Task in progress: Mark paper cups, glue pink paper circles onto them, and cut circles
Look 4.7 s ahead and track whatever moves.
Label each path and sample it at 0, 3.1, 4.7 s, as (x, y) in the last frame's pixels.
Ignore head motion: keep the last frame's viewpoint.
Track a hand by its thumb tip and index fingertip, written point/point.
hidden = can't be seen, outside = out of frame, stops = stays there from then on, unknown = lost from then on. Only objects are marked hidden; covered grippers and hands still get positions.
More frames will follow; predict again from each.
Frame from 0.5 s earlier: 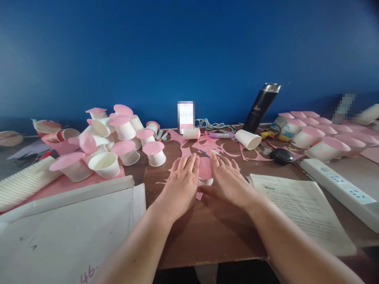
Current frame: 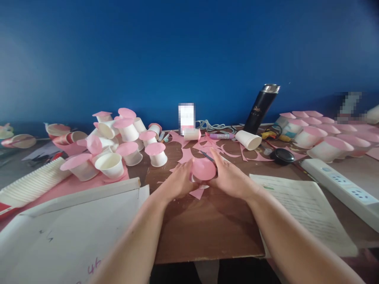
white paper cup with pink circle on top: (204, 170) (200, 155) (199, 163)
left hand: (203, 183)/(202, 162) (200, 160)/(200, 148) (192, 154)/(193, 147)
right hand: (202, 180)/(208, 144) (211, 157)/(206, 141) (205, 165)/(202, 150)

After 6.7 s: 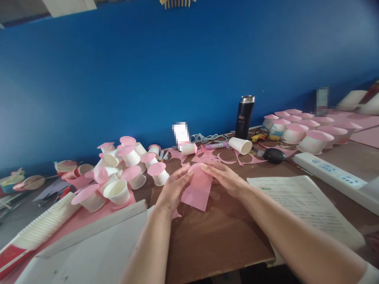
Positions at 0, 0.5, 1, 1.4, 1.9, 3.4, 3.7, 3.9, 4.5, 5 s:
white paper cup with pink circle on top: (198, 174) (199, 173) (197, 174) (200, 171) (196, 169) (174, 160) (131, 151) (124, 159) (124, 163) (127, 164)
left hand: (192, 172)/(192, 164) (191, 172)/(195, 166) (188, 171)/(191, 171) (194, 173)/(195, 169) (203, 179)/(198, 168) (183, 167)/(170, 162) (142, 158)/(128, 157) (129, 164)/(115, 165) (132, 171)/(118, 173) (77, 167)/(78, 172)
right hand: (202, 166)/(197, 165) (204, 164)/(197, 166) (197, 189)/(193, 169) (197, 179)/(198, 169) (198, 171)/(196, 171) (195, 181)/(194, 184) (198, 184)/(195, 188) (198, 185)/(196, 189) stops

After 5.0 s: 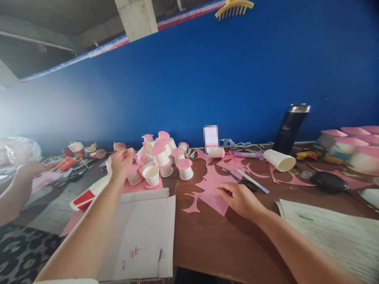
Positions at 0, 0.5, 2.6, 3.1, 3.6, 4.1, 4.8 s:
plain white paper cup: (171, 144) (171, 144) (171, 144) (173, 144) (173, 139) (173, 133) (211, 141)
plain white paper cup: hidden hidden hidden hidden hidden (179, 141) (230, 140)
left hand: (132, 149)/(131, 153) (134, 168)/(137, 168) unknown
right hand: (220, 190)/(216, 192) (221, 192)/(216, 191) (217, 193)/(213, 194) (216, 192)/(213, 194) (217, 192)/(213, 194) (217, 192)/(213, 194) (225, 182)/(219, 182)

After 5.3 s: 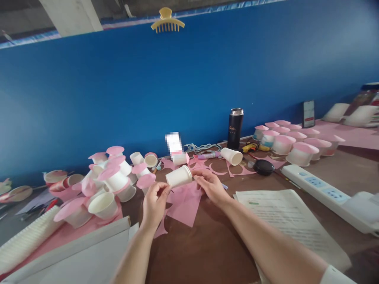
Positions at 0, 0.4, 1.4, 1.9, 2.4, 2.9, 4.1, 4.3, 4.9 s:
plain white paper cup: (178, 177) (180, 181) (177, 180) (177, 181) (176, 179) (182, 180) (164, 181) (163, 179) (167, 179)
plain white paper cup: (189, 174) (191, 179) (208, 164) (202, 166) (206, 165) (210, 164) stops
left hand: (170, 186)/(169, 190) (171, 188)/(170, 192) (163, 187)/(164, 191) (166, 186)/(166, 192) (171, 191)/(171, 193) (176, 194)/(177, 192) (163, 189)/(163, 191) stops
right hand: (195, 177)/(191, 175) (193, 184)/(190, 187) (215, 164)/(213, 166) (211, 167)/(210, 168) unknown

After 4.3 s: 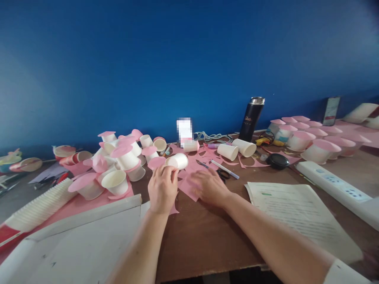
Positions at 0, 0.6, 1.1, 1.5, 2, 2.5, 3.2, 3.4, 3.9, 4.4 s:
plain white paper cup: (177, 162) (181, 162) (190, 171) (179, 164) (196, 154) (196, 154) (207, 154) (210, 153) (210, 152) (201, 150)
pink paper sheet with curved cutouts: (189, 183) (189, 185) (191, 191) (188, 190) (190, 180) (190, 189) (200, 191) (199, 192) (197, 193) (198, 194)
left hand: (176, 172)/(176, 171) (178, 172)/(178, 173) (186, 180)/(185, 183) (176, 173)/(177, 174) (195, 194)/(206, 188) (166, 190)/(170, 189) (194, 198)/(192, 203) (194, 196)/(191, 202) (194, 203)/(193, 200) unknown
right hand: (192, 188)/(189, 180) (193, 203)/(198, 206) (196, 206)/(205, 212) (194, 204)/(194, 206) (198, 206)/(196, 207) (199, 203)/(203, 210) (212, 163)/(210, 156) (211, 160)/(217, 145) (207, 160)/(217, 146) (206, 160)/(208, 146)

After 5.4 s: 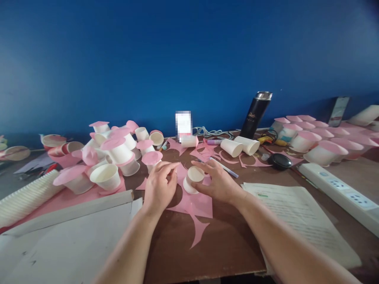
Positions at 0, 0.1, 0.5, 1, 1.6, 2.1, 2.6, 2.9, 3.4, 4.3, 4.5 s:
white pen: (224, 167) (224, 167) (224, 167) (218, 163) (215, 158) (208, 167) (227, 151) (223, 153) (232, 153) stops
pale blue pen cap: (234, 174) (234, 174) (234, 174) (224, 175) (207, 175) (194, 180) (166, 169) hidden hidden hidden hidden
left hand: (175, 170)/(180, 164) (177, 171)/(182, 165) (176, 172)/(182, 166) (178, 176)/(186, 172) (181, 174)/(184, 165) (195, 184)/(188, 191) (173, 168)/(168, 180) (172, 171)/(167, 172) (194, 182)/(189, 159) (192, 177)/(193, 166) (189, 176)/(192, 166)
right hand: (193, 183)/(192, 161) (191, 183)/(191, 162) (201, 167)/(200, 160) (224, 169)/(224, 168) (212, 160)/(209, 165) (201, 171)/(197, 174) (231, 143)/(227, 148) (219, 151)/(217, 157) (223, 148)/(222, 157) (223, 149)/(219, 160) (222, 150)/(216, 159)

